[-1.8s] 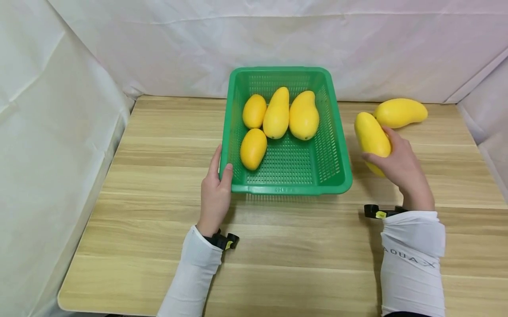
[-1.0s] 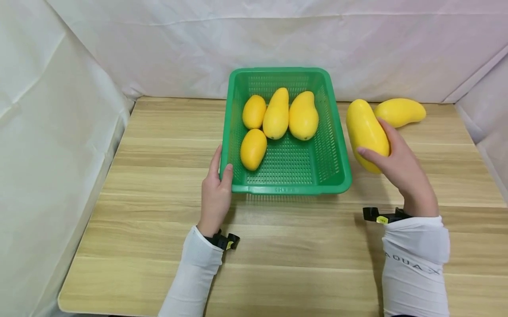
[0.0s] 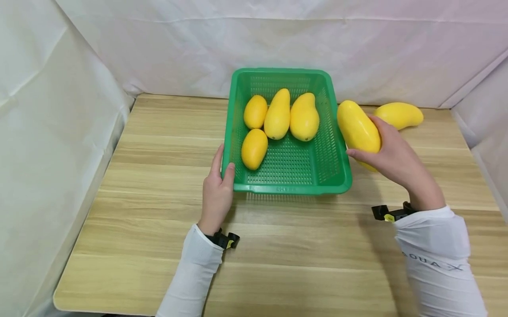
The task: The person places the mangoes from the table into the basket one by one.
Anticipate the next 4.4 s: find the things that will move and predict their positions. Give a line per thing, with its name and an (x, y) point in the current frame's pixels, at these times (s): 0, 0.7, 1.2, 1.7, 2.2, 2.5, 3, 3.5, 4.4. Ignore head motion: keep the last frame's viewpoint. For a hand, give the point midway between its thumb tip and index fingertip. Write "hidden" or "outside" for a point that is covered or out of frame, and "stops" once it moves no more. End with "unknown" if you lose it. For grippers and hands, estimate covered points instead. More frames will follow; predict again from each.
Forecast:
large yellow mango: (360, 133) (330, 128) (311, 136) (311, 147) (298, 158) (294, 161) (287, 161) (286, 163) (273, 161)
right hand: (355, 132) (327, 130) (311, 132) (298, 131) (283, 144) (280, 146) (271, 148) (270, 151) (268, 162)

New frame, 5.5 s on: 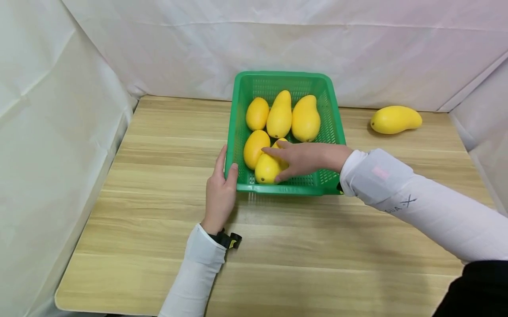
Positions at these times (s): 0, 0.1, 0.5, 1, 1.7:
right hand: (267, 165) (267, 165) (269, 162) (279, 149) (317, 118)

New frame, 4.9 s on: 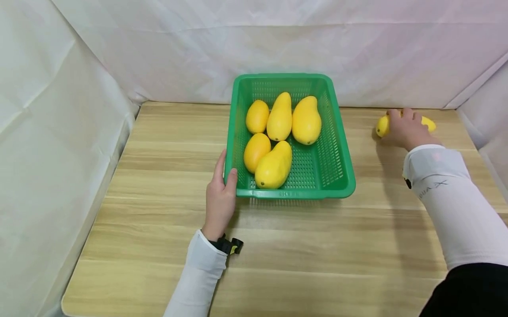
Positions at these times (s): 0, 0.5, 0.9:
large yellow mango: (405, 124) (403, 127) (392, 109)
right hand: (385, 124) (384, 124) (381, 103)

